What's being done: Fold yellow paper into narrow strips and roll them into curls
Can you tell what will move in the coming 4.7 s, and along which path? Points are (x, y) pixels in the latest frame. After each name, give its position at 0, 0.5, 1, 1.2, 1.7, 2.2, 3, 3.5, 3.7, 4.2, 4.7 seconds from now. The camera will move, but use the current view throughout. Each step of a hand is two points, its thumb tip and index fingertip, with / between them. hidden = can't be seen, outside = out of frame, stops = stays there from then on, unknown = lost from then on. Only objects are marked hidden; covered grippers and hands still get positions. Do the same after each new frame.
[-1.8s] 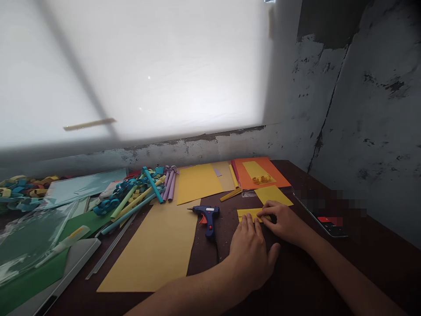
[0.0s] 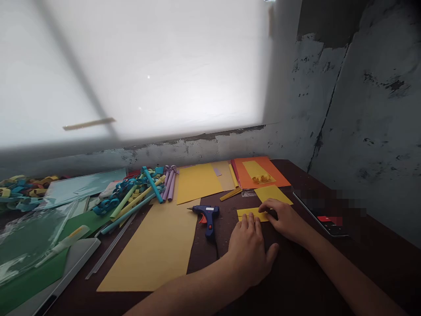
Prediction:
left hand: (278, 243)/(259, 218) (280, 246)/(258, 219) (280, 245)/(259, 218) (279, 245)/(258, 218) (278, 244)/(258, 218) (268, 240)/(248, 220) (245, 214)/(245, 218) (244, 210)/(242, 213) (241, 212)/(245, 211) (249, 211)/(251, 201) (254, 211)/(257, 213)
right hand: (266, 213)/(260, 215) (264, 216)/(258, 221) (261, 217)/(258, 220) (265, 216)/(258, 217) (270, 214)/(260, 217) (264, 216)/(259, 220) (261, 212)/(257, 215) (263, 210)/(256, 208) (264, 210)/(257, 210) (264, 205)/(260, 205) (258, 212)/(255, 215)

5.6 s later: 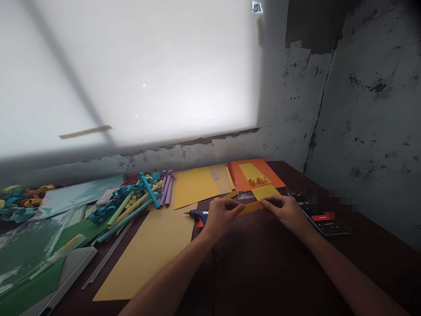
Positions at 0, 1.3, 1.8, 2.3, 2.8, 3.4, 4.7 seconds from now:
small folded yellow paper strip: (250, 208) (250, 215) (251, 213) (252, 217) (251, 220) (251, 218) (248, 215)
left hand: (244, 206)/(244, 209) (250, 212)/(252, 215) (249, 214)/(251, 212) (239, 217)/(248, 217) (243, 224)/(249, 228) (246, 222)/(247, 227) (259, 235)/(255, 233)
right hand: (260, 200)/(259, 202) (254, 210)/(253, 214) (255, 210)/(251, 206) (259, 214)/(252, 213) (261, 218)/(258, 223) (259, 218)/(259, 224) (259, 217)/(258, 219)

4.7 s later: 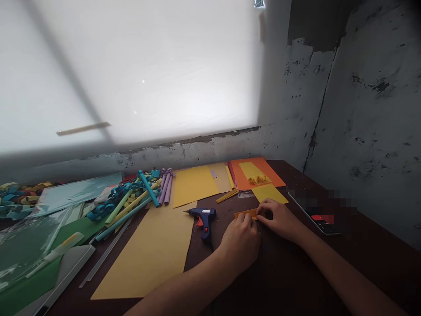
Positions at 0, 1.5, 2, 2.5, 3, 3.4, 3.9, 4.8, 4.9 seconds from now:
left hand: (259, 234)/(255, 232) (266, 241)/(256, 227) (269, 243)/(257, 228) (266, 241)/(257, 231) (268, 240)/(256, 227) (269, 241)/(257, 225) (269, 241)/(259, 225) stops

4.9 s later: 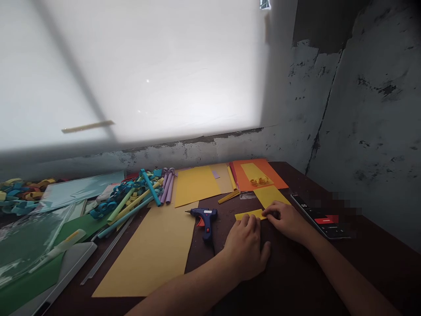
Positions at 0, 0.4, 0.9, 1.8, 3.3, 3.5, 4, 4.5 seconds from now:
left hand: (272, 244)/(262, 225) (272, 244)/(262, 225) (272, 243)/(260, 226) (267, 242)/(255, 235) (246, 219)/(241, 220) (245, 220)/(243, 218) (243, 218)/(247, 212) (245, 219)/(246, 221)
right hand: (267, 214)/(262, 217) (265, 214)/(262, 217) (266, 215)/(259, 217) (262, 216)/(261, 220) (308, 193)/(297, 194) (309, 194)/(299, 196) (320, 196)/(313, 202) (317, 198)/(313, 204)

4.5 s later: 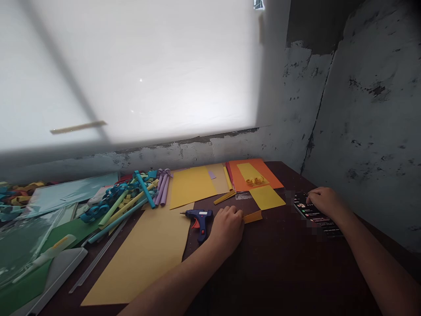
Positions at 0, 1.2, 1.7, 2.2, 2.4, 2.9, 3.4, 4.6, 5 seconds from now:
right hand: (311, 197)/(307, 203) (312, 196)/(308, 203) (317, 200)/(313, 208) (315, 200)/(313, 208) (314, 200)/(312, 208) (314, 201)/(311, 208) (314, 198)/(306, 202) (315, 201)/(315, 209) (319, 211)/(310, 211)

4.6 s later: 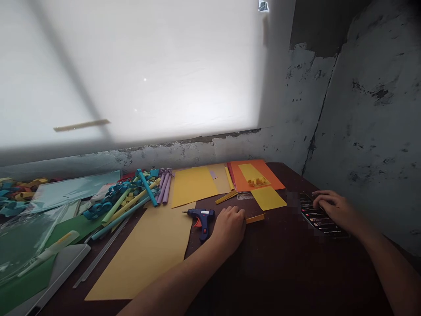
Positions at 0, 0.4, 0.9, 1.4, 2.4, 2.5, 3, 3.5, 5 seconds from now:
small folded yellow paper strip: (251, 219) (251, 219) (251, 219) (251, 219) (247, 212) (248, 213) (247, 205) (247, 201) (246, 212)
left hand: (243, 220)/(243, 223) (243, 220)/(243, 223) (243, 219)/(244, 223) (243, 219)/(244, 223) (247, 219)/(250, 212) (249, 221)/(251, 212) (241, 211)/(245, 206) (244, 207)/(246, 207) (247, 216)/(245, 222)
right hand: (317, 202)/(316, 210) (320, 212)/(311, 212) (321, 214)/(327, 229) (321, 210)/(310, 204) (252, 205)/(252, 202) (251, 205)/(251, 199) (253, 203)/(253, 202) (254, 197)/(252, 200) (251, 202)/(249, 205)

